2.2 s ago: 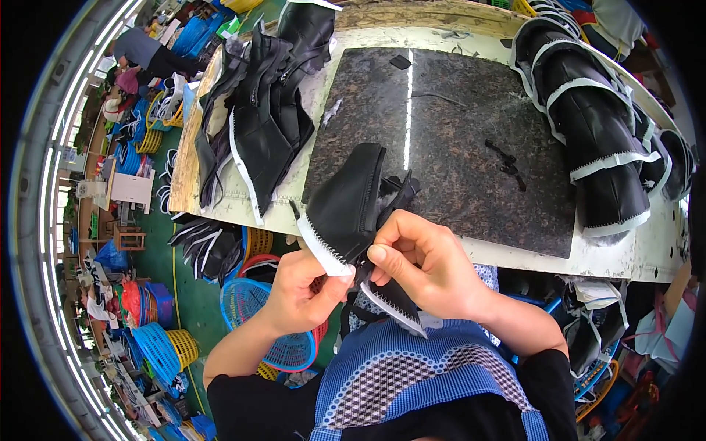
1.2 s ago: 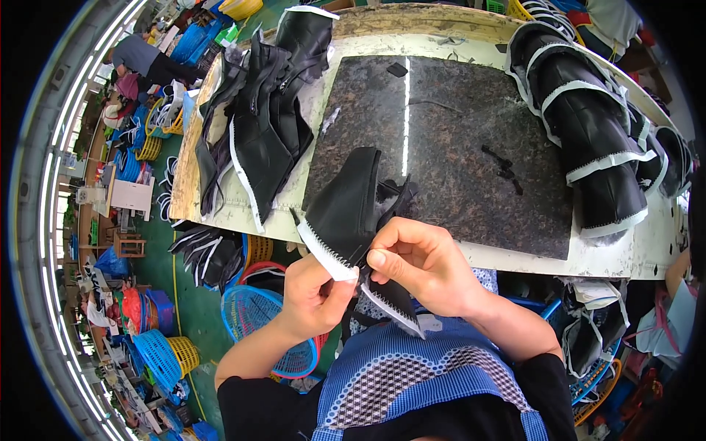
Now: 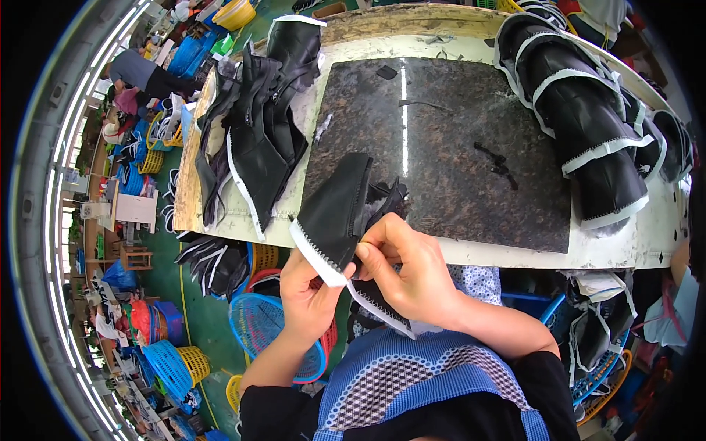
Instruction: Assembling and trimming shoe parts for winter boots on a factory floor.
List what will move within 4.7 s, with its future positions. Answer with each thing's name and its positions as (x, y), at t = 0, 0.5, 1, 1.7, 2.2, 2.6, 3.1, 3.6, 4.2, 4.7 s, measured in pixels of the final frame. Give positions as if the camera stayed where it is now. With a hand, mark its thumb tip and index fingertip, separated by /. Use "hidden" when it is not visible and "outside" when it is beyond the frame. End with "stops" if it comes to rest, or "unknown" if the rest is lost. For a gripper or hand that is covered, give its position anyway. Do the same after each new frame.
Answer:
black fur-lined boot upper with white trim: (344, 223) (368, 242) (362, 251) (444, 58) (440, 62) (440, 62) (440, 62) (440, 62) (427, 54) (422, 57)
black fur-lined boot upper with white trim: (267, 132) (267, 132) (267, 132) (267, 132) (267, 131) (327, 128) (327, 130) (331, 119) (348, 146) (379, 145)
small black zipper slider: hidden hidden hidden hidden (497, 168) (467, 173) (426, 240) (449, 170) hidden hidden
left hand: (342, 262)/(344, 247) (376, 305)/(379, 288) (359, 298)/(346, 270) (473, 101)/(466, 94) (257, 183)/(233, 169) (366, 204)/(349, 209) (419, 247)/(428, 252) (351, 150)/(331, 123) (386, 207)/(367, 170) (445, 49)/(409, 21)
right hand: (361, 252)/(373, 249) (420, 195)/(422, 192) (382, 236)/(398, 201) (485, 157)/(483, 148) (499, 136)/(495, 116) (477, 180)/(484, 141) (434, 249)/(427, 237) (464, 158)/(460, 159) (405, 98)/(409, 92) (411, 195)/(419, 189)

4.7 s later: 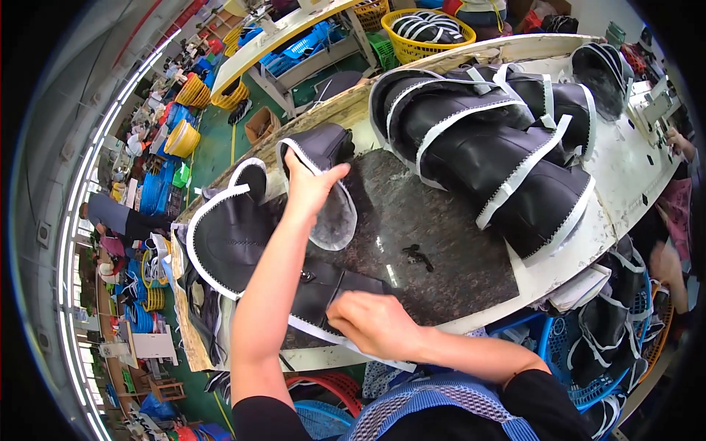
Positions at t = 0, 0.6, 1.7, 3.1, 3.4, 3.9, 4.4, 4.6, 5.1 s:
black fur-lined boot upper with white trim: (311, 281) (307, 285) (294, 272) (306, 260) (304, 257) (179, 248) (194, 269) (284, 306) (338, 270)
left hand: (334, 164)/(299, 147) (329, 189)/(320, 181) (385, 341)/(393, 337) (411, 334)/(415, 326) (411, 338)/(416, 336) (175, 342)/(172, 318) unknown
right hand: (340, 321)/(343, 315) (409, 325)/(404, 323) (405, 324)/(398, 325) (420, 328)/(417, 323) (419, 329)/(412, 327) (391, 302)/(389, 258) (275, 282)/(273, 239) (321, 301)/(329, 284) (390, 279)/(380, 274)

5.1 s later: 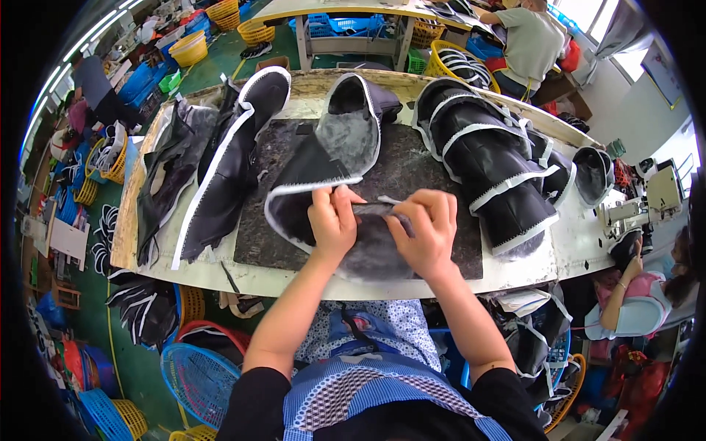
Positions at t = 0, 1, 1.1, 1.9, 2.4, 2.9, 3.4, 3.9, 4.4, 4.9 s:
black fur-lined boot upper with white trim: (325, 204) (315, 199) (312, 199) (285, 229) (287, 227) (287, 231) (289, 232) (287, 238) (297, 236) (331, 256)
small black zipper slider: hidden hidden hidden (307, 256) (307, 256) (308, 260) (314, 262) (316, 249) (327, 249) (339, 250)
left hand: (344, 188)/(342, 186) (336, 207)/(335, 206) (334, 208)/(333, 206) (302, 268)/(304, 280) (303, 270)/(308, 276) (303, 272)/(307, 269) (306, 271)/(308, 267) (295, 267)/(297, 261) (312, 261)/(313, 253) (328, 252)/(325, 262)
right hand: (395, 216)/(399, 202) (362, 235)/(355, 239) (360, 236)/(354, 240) (316, 239)/(309, 244) (315, 243)/(309, 248) (318, 252)/(312, 257) (321, 256)/(314, 258) (320, 258)/(315, 252) (333, 263)/(329, 243) (347, 249)/(351, 238)

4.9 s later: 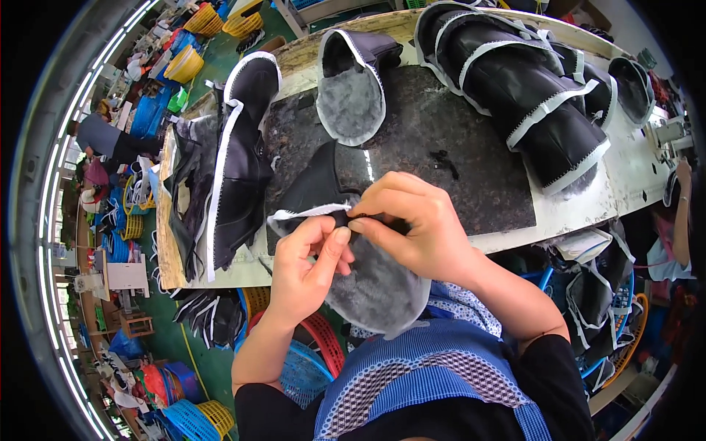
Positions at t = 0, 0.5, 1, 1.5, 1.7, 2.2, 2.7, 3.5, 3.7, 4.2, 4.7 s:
black fur-lined boot upper with white trim: (347, 237) (351, 249) (351, 256) (326, 276) (320, 279) (314, 279) (312, 280) (308, 274) (306, 273) (303, 269) (292, 271)
small black zipper slider: (357, 227) (369, 227) (361, 217) (354, 209) (337, 212) (320, 208) (317, 214) (321, 312) (323, 303) hidden hidden
left hand: (344, 233)/(346, 243) (341, 267)/(348, 264) (366, 296)/(371, 282) (342, 313)/(340, 275) (333, 312)/(322, 269) (320, 299)/(306, 258) (313, 304)/(313, 259) (326, 319)/(323, 285) (332, 321)/(322, 287) (310, 315)/(319, 307) (303, 315)/(305, 302)
right hand: (363, 226)/(363, 214) (367, 235)/(377, 233) (382, 270)/(386, 261) (355, 243)/(361, 221) (336, 252)/(353, 230) (337, 234)/(331, 217) (330, 244)/(321, 215) (327, 318)/(323, 305) (331, 311)/(325, 300) (318, 296)/(322, 288) (307, 301)/(316, 303)

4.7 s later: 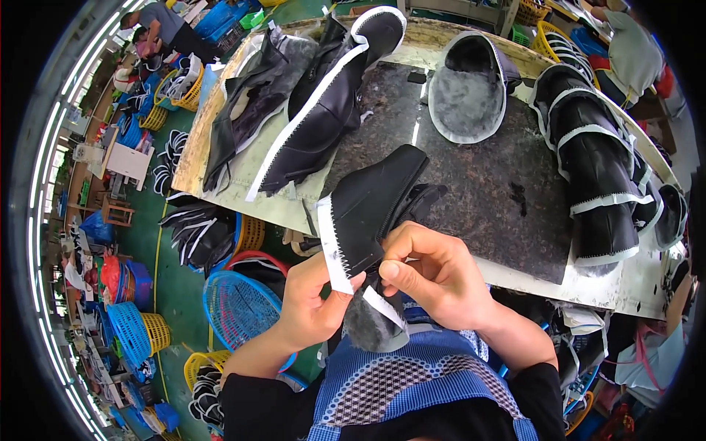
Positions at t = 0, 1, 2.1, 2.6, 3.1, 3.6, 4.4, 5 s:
black fur-lined boot upper with white trim: (370, 229) (371, 226) (350, 234) (482, 92) (495, 98) stops
black fur-lined boot upper with white trim: (322, 110) (322, 110) (322, 110) (322, 110) (326, 89) (364, 153) (358, 154) (359, 160)
small black zipper slider: hidden hidden hidden hidden hidden hidden (465, 221) (497, 248)
left hand: (359, 280)/(366, 267) (354, 276)/(364, 257) (343, 253)/(342, 220) (501, 88)/(497, 91) (322, 121)/(303, 105) (392, 218)/(382, 239) (453, 254)/(450, 226) (413, 264)/(419, 250)
right hand: (385, 267)/(388, 273) (389, 249)/(397, 253) (477, 215)/(507, 168) (504, 193)/(512, 178) (517, 188)/(524, 183) (522, 190)/(520, 183) (475, 218)/(465, 212) (507, 243)/(499, 243)

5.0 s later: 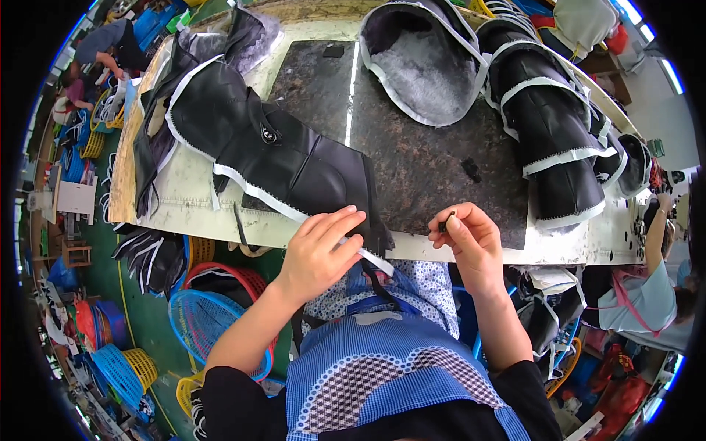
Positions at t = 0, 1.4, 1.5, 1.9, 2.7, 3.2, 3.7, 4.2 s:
black fur-lined boot upper with white trim: (276, 154) (287, 128) (286, 128) (290, 130) (286, 54) (293, 115) (346, 143) (337, 136)
small black zipper slider: (443, 225) (416, 213) (411, 210) (405, 202) hidden hidden hidden hidden
left hand: (355, 254)/(357, 239) (388, 201)/(395, 185) (391, 199)/(398, 185) (396, 215)/(405, 196) (300, 127)/(313, 86) outside (364, 119)/(364, 125) (366, 133)/(368, 140)
right hand: (454, 218)/(445, 220) (427, 217)/(431, 204) (423, 216)/(428, 204) (418, 199)/(423, 189) (391, 175)/(417, 121) (391, 140)/(385, 126) (437, 162)/(435, 145) (405, 169)/(387, 178)

